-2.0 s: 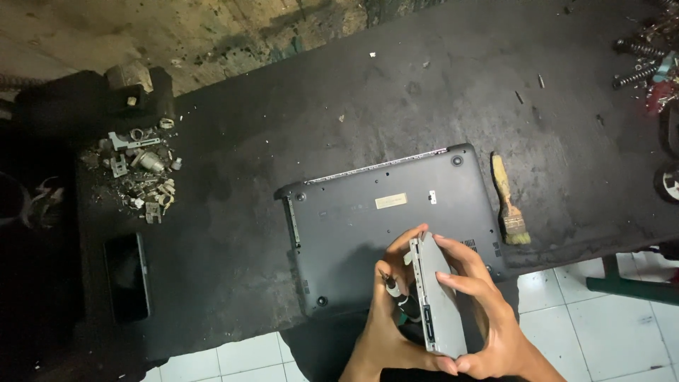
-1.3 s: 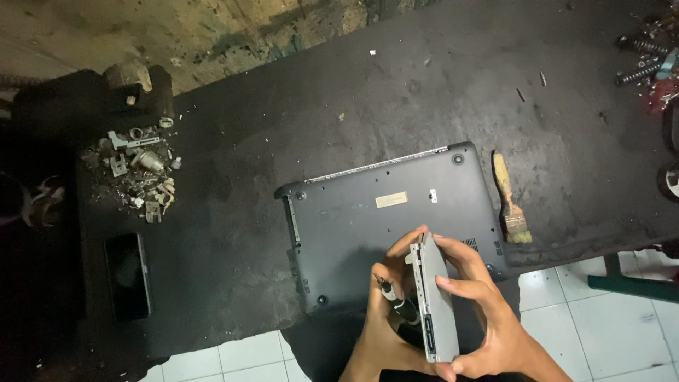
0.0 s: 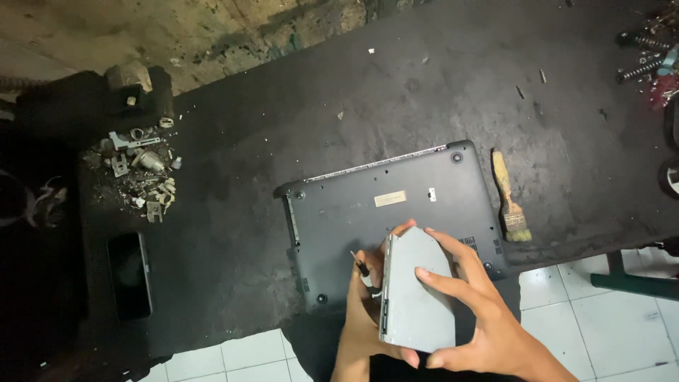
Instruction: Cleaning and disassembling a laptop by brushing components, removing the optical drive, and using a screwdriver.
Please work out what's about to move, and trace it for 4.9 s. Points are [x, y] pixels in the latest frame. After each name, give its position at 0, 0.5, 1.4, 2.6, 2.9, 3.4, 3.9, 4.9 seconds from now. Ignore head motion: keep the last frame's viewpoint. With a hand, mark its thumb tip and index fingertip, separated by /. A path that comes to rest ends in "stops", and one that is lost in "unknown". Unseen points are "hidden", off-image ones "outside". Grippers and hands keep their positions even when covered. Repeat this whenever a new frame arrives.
silver optical drive: [417, 290] [405, 236] [412, 254] [399, 288] [406, 277] [418, 266] [442, 297] [400, 277]
black and white screwdriver: [371, 286] [339, 272] [336, 281] [337, 294] [330, 296] [345, 311] [343, 322] [324, 303]
left hand: [411, 360]/[386, 249] [354, 251]/[345, 263] [368, 274]/[345, 281] [376, 288]/[342, 287] [373, 289]/[334, 292] [397, 290]/[357, 309] [404, 310]/[351, 320] [361, 292]/[324, 294]
right hand: [425, 358]/[419, 273] [442, 248]/[454, 196] [470, 260]/[455, 251] [456, 288]/[464, 282] [458, 286]/[459, 257] [451, 252]/[446, 247] [500, 293]/[479, 280] [449, 262]/[434, 257]

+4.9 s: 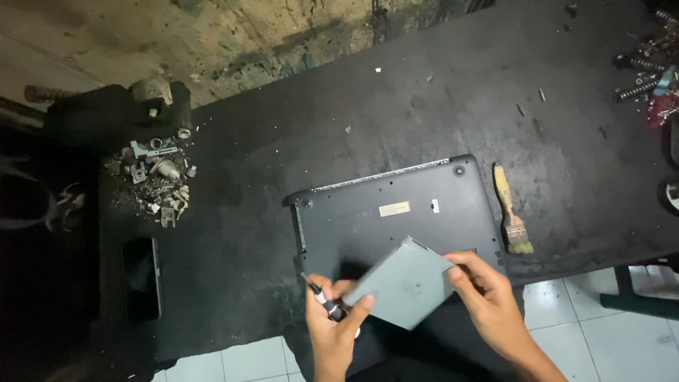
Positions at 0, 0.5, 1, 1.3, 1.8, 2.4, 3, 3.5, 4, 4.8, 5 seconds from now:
silver optical drive: [405, 283] [418, 291] [412, 301] [408, 297] [394, 256] [385, 249] stops
black and white screwdriver: [330, 307] [343, 308] [336, 310] [332, 302] [299, 308] [356, 301] [444, 255] [478, 241] [467, 230] stops
left hand: [367, 297]/[330, 298] [382, 299]/[347, 305] [378, 296]/[343, 307] [370, 287]/[337, 297] [277, 274]/[311, 295] [321, 272]/[336, 273] [372, 250]/[395, 249] [357, 248]/[370, 247] [274, 166]/[272, 165] [275, 164]/[271, 166] [265, 158]/[263, 159]
right hand: [453, 270]/[438, 265] [461, 280]/[458, 297] [461, 293]/[444, 297] [446, 280]/[428, 291] [429, 245]/[413, 239] [425, 267]/[416, 251] [464, 253]/[444, 244] [468, 243]/[462, 238] [456, 230]/[455, 225] [456, 234]/[452, 228] [457, 236]/[455, 228]

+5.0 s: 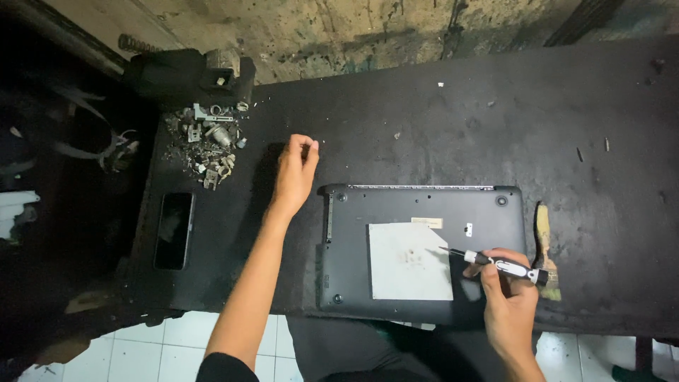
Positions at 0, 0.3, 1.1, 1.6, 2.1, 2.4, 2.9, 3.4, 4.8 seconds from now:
black and white screwdriver: [502, 265] [503, 270] outside outside outside [516, 380] [519, 319] [400, 202] [367, 227]
left hand: [315, 147]/[313, 146] [343, 194]/[342, 196] [416, 318]/[400, 295] [419, 331]/[402, 296] [423, 332]/[405, 300] [426, 328]/[405, 303] [417, 315]/[377, 283] [412, 291]/[409, 250] [408, 285]/[403, 252]
right hand: [488, 264]/[487, 256] [489, 270]/[486, 261] outside/[496, 340] outside/[479, 350] [498, 377]/[479, 342] [487, 375]/[478, 340] [494, 312]/[604, 306] [391, 211]/[419, 182] [379, 226]/[368, 224]

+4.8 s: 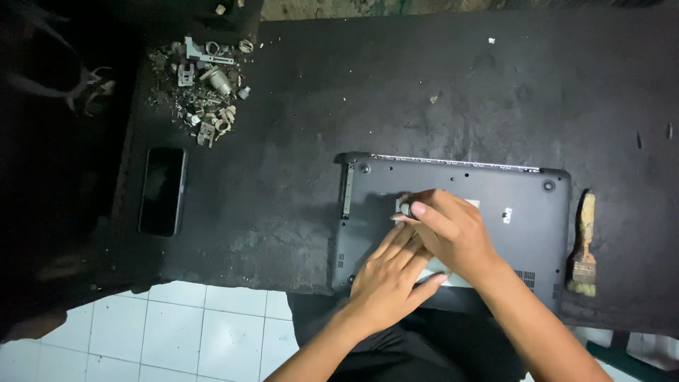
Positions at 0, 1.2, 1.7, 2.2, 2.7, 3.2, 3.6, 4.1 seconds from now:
right hand: [412, 207]/[416, 208] [388, 219]/[415, 189] [399, 204]/[416, 197] [404, 201]/[411, 201] [417, 200]/[414, 198] [412, 210]/[413, 200] [397, 207]/[416, 196] [409, 205]/[411, 199]

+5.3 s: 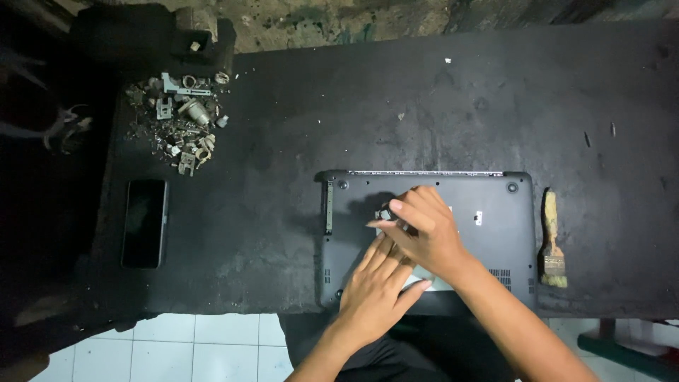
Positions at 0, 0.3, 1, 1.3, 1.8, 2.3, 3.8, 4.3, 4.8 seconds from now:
silver optical drive: [418, 254] [418, 254] [418, 254] [418, 254] [418, 254] [418, 254] [435, 230] [443, 230] [443, 230]
black and white screwdriver: [386, 212] [384, 215] [386, 216] [385, 214] [391, 213] [467, 130] [529, 189] [595, 306] [588, 372]
left hand: [428, 283]/[420, 252] [428, 285]/[420, 252] [430, 284]/[424, 248] [429, 284]/[425, 248] [431, 283]/[427, 244] [431, 295]/[434, 248] [448, 262]/[449, 237] [485, 306]/[478, 295] [479, 319]/[473, 312]
right hand: [377, 218]/[390, 198] [372, 224]/[388, 207] [399, 215]/[391, 207] [388, 216]/[391, 203] [392, 217]/[398, 201] [443, 140]/[507, 95] [519, 193]/[569, 170] [574, 303]/[543, 309] outside/[540, 332]

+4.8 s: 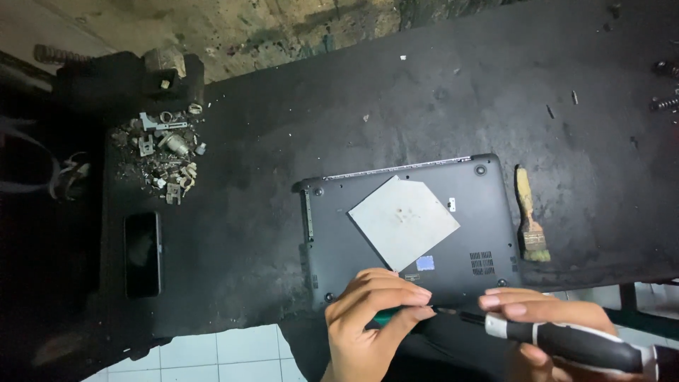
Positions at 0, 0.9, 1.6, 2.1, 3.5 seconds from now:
silver optical drive: [403, 222] [403, 222] [403, 222] [403, 222] [407, 235]
black and white screwdriver: [552, 340] [532, 345] [503, 349] [523, 297] [488, 275]
left hand: [431, 301]/[423, 295] [428, 298]/[424, 297] [434, 296]/[428, 296] [407, 280]/[406, 254] [414, 274]/[419, 234]
right hand: [531, 356]/[506, 306] [495, 350]/[477, 312] [456, 344]/[488, 316] [480, 304]/[571, 296] [471, 279]/[517, 279]

